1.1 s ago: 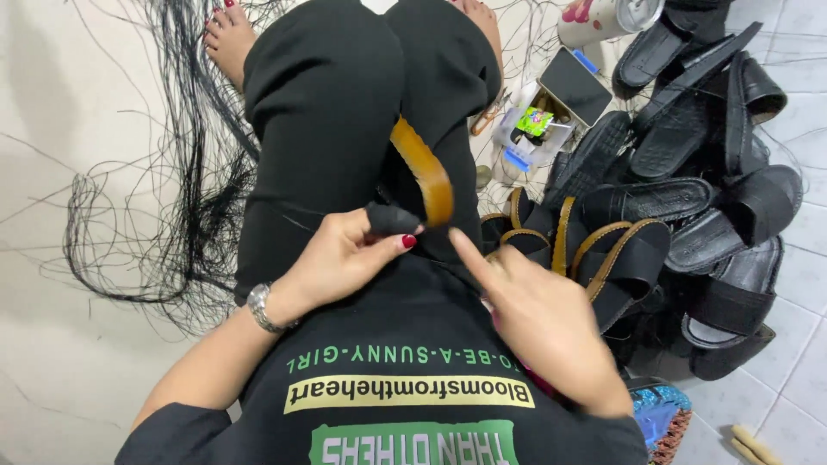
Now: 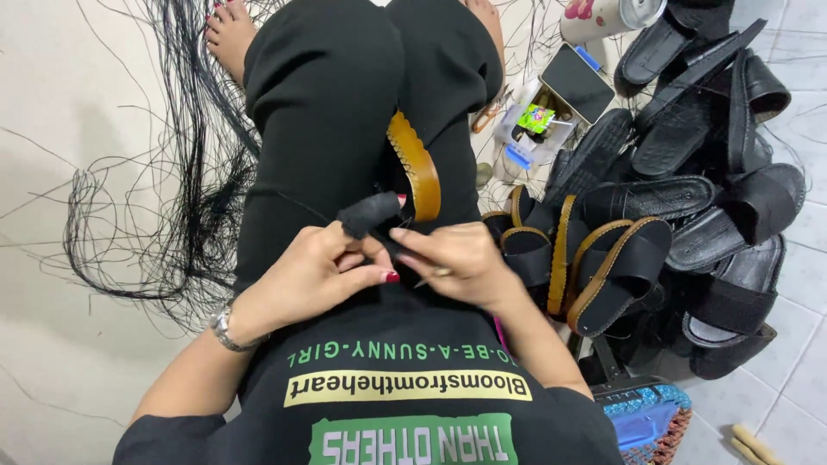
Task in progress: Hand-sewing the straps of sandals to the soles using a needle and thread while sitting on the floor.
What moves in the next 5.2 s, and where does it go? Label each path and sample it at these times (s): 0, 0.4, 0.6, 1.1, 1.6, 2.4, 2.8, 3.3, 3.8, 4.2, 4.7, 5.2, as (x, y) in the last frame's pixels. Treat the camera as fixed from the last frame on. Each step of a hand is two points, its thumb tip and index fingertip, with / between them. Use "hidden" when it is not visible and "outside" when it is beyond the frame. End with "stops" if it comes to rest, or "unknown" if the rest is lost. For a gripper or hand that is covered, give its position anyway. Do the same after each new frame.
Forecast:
black sandal with tan sole: (411, 171) (406, 171) (406, 171) (406, 171) (406, 171) (410, 172) (411, 169) (402, 174) (410, 176) (405, 178) (425, 162) (410, 173)
wooden-handled sewing awl: (437, 270) outside (595, 233) (460, 242) (437, 321) (469, 234) (466, 228) (432, 236) (423, 228) (483, 272) (531, 227) (439, 280)
strand of black sewing thread: (388, 235) (376, 205) (394, 210) (407, 227) (419, 262) (409, 216) (404, 226) (397, 240) (412, 225) (427, 242) (439, 213) (400, 218)
left hand: (383, 269)/(382, 263) (83, 147)/(61, 142) (350, 221)/(335, 199) (399, 200)/(354, 223) (406, 244)/(352, 255) (412, 221)/(391, 187) (420, 217)/(387, 200) (384, 252)/(359, 245) (402, 240)/(403, 223) (404, 232)/(403, 199) (437, 224)/(424, 198) (364, 234)/(361, 232)
right hand: (415, 248)/(403, 235) (825, 238)/(825, 246) (578, 202)/(591, 179) (422, 227)/(426, 236) (420, 310)/(406, 311) (472, 254)/(437, 205) (469, 251)/(440, 203) (443, 256)/(432, 231) (455, 246)/(438, 228) (454, 276)/(447, 253) (503, 234)/(503, 235) (429, 246)/(427, 234)

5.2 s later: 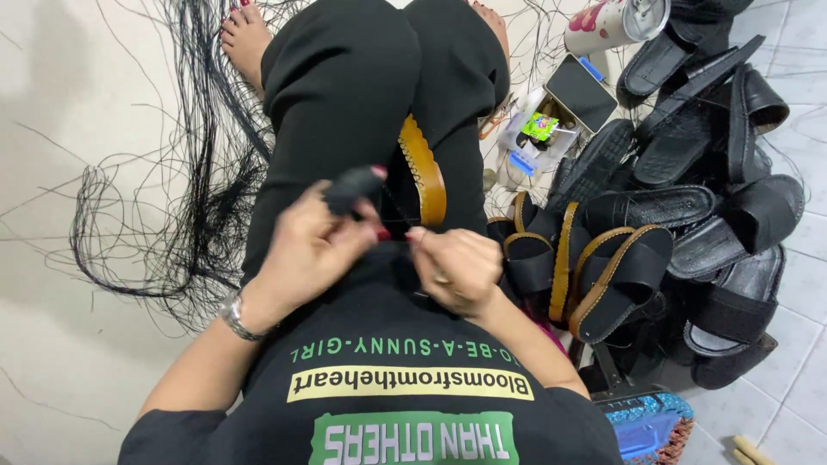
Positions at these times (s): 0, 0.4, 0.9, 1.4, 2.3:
black sandal with tan sole: (417, 173) (417, 173) (403, 121) stops
wooden-handled sewing awl: (439, 276) (723, 189) (600, 210) (467, 232) (513, 246)
strand of black sewing thread: (401, 214) (362, 207) (386, 211) (413, 216) (428, 218)
left hand: (364, 230)/(362, 228) (190, 167)/(160, 145) (404, 220)/(387, 237) (398, 220)/(368, 230) (397, 207)/(349, 227)
right hand: (429, 243)/(427, 231) (692, 153)/(752, 155) (415, 181)/(410, 152) (426, 218)/(429, 222) (469, 241)/(470, 234)

